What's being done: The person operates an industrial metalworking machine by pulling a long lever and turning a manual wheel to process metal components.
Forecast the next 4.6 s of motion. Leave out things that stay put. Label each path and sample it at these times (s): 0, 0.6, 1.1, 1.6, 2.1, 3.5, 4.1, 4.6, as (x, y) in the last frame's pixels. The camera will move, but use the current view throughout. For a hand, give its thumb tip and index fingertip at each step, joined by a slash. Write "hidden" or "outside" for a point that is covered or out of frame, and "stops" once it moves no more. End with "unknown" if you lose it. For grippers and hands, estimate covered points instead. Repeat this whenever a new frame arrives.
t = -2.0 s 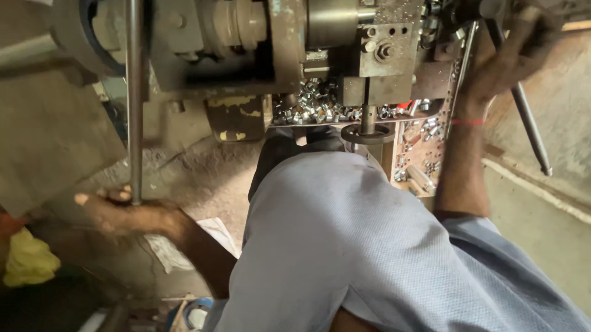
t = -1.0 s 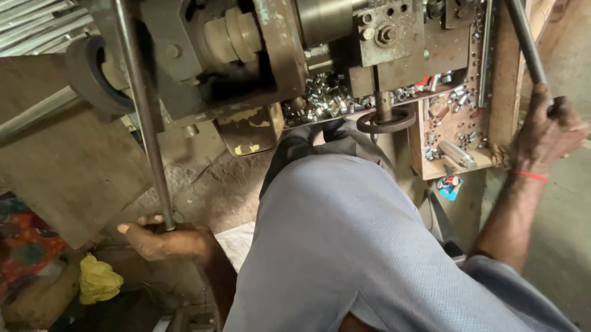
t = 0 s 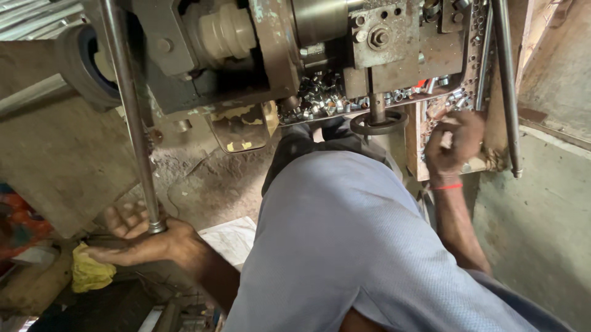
long steel lever: (131, 113) (111, 108) (114, 111) (115, 112) (109, 111) (106, 111) (114, 114) (122, 113)
left hand: (95, 253)/(116, 215) (64, 239)/(66, 225) (67, 244)/(70, 228) (69, 244)/(67, 228) (59, 244)/(64, 227) (63, 247)/(58, 230) (126, 226)/(70, 241) (71, 246)/(65, 224)
right hand: (444, 126)/(441, 126) (343, 125)/(340, 117) (360, 146)/(354, 150) (358, 139)/(358, 146) (421, 114)/(394, 142) (385, 130)/(378, 123) (357, 131)/(357, 125) (359, 137)/(361, 132)

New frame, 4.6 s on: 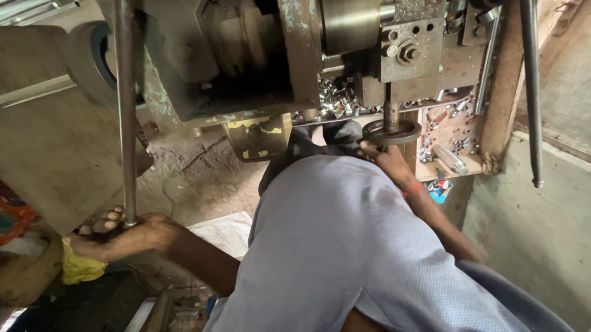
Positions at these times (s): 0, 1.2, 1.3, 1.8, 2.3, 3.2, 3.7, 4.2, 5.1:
left hand: (77, 248)/(69, 224) (71, 246)/(87, 227) (80, 249)/(77, 232) (118, 231)/(70, 238) (71, 246)/(79, 226) (76, 254)/(76, 229) (75, 253)/(82, 226) (89, 252)/(81, 225) (85, 251)/(74, 235)
right hand: (368, 138)/(370, 132) (441, 112)/(409, 127) (407, 122)/(394, 125) (380, 145)/(372, 149) (372, 141)/(357, 139) (445, 110)/(403, 120) (393, 130)/(384, 136) (373, 148)/(367, 151) (374, 140)/(371, 149)

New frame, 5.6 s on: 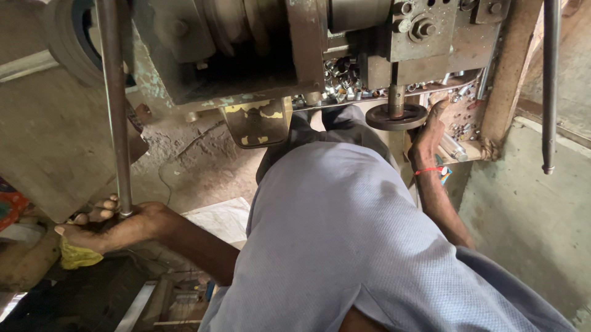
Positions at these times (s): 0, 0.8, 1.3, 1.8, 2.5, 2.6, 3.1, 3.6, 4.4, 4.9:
long steel lever: (116, 100) (120, 99) (125, 100) (119, 99) (119, 98) (119, 98) (118, 99) (131, 103) (120, 99) (120, 99)
left hand: (68, 237)/(81, 216) (71, 237)/(78, 211) (94, 241)/(74, 226) (112, 217)/(73, 226) (69, 236)/(80, 215) (66, 236)/(83, 216) (89, 235)/(67, 222) (106, 223)/(82, 233) (70, 245)/(76, 218) (78, 247)/(72, 213)
right hand: (451, 93)/(408, 99) (398, 118)/(393, 112) (375, 114)/(364, 105) (378, 121)/(374, 121) (452, 90)/(409, 106) (459, 90)/(414, 108) (385, 112)/(383, 108) (374, 110)/(360, 105) (435, 103)/(406, 107) (453, 90)/(411, 102)

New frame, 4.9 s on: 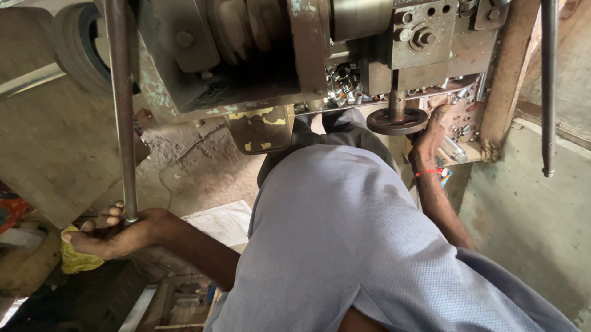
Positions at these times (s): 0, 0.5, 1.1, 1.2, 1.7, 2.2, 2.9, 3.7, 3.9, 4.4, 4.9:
left hand: (81, 253)/(75, 219) (91, 247)/(68, 234) (104, 224)/(78, 237) (114, 215)/(75, 243) (107, 221)/(72, 240) (90, 254)/(66, 231) (108, 215)/(71, 239) (104, 226)/(67, 239) (86, 241)/(62, 235) (99, 223)/(66, 235) (82, 248)/(62, 229)
right hand: (452, 95)/(411, 106) (375, 122)/(371, 125) (377, 117)/(369, 116) (373, 123)/(373, 121) (375, 128)/(370, 130) (454, 100)/(410, 114) (373, 117)/(372, 118) (375, 134)/(371, 130) (400, 119)/(390, 113) (454, 103)/(411, 107) (459, 98)/(420, 120)

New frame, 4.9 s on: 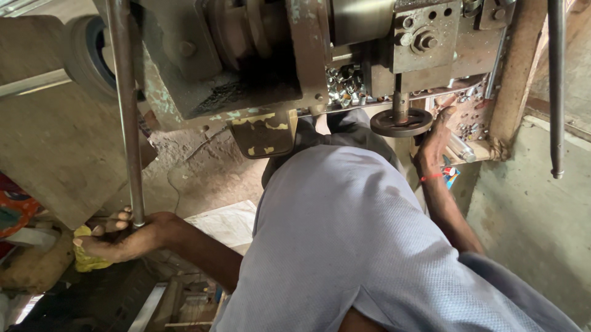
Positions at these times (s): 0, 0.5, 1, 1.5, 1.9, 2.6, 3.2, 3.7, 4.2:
left hand: (93, 250)/(73, 232) (110, 234)/(78, 239) (123, 229)/(91, 243) (111, 231)/(78, 244) (92, 244)/(86, 231) (80, 245)/(92, 226) (94, 247)/(101, 228) (88, 246)/(87, 228) (90, 248)/(75, 233)
right hand: (465, 98)/(425, 121) (414, 125)/(405, 122) (381, 123)/(381, 122) (383, 125)/(382, 127) (459, 102)/(415, 110) (375, 127)/(369, 117) (383, 117)/(370, 110) (390, 122)/(384, 120) (457, 101)/(414, 109)

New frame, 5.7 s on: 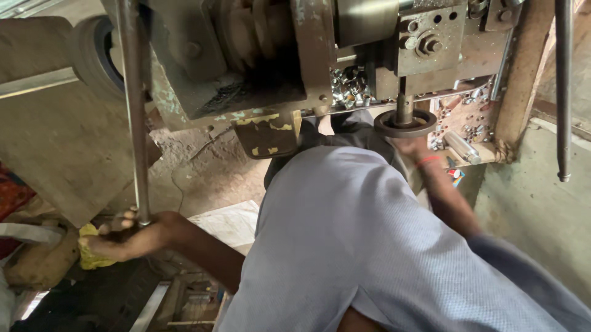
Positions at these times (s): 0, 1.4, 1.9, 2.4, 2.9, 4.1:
left hand: (97, 247)/(86, 231) (104, 242)/(96, 237) (123, 223)/(90, 241) (135, 212)/(95, 243) (123, 227)/(91, 237) (96, 246)/(87, 229)
right hand: (383, 129)/(375, 128) (462, 99)/(421, 118) (415, 124)/(406, 118) (381, 120)/(375, 114) (392, 132)/(387, 120) (369, 127)/(369, 124)

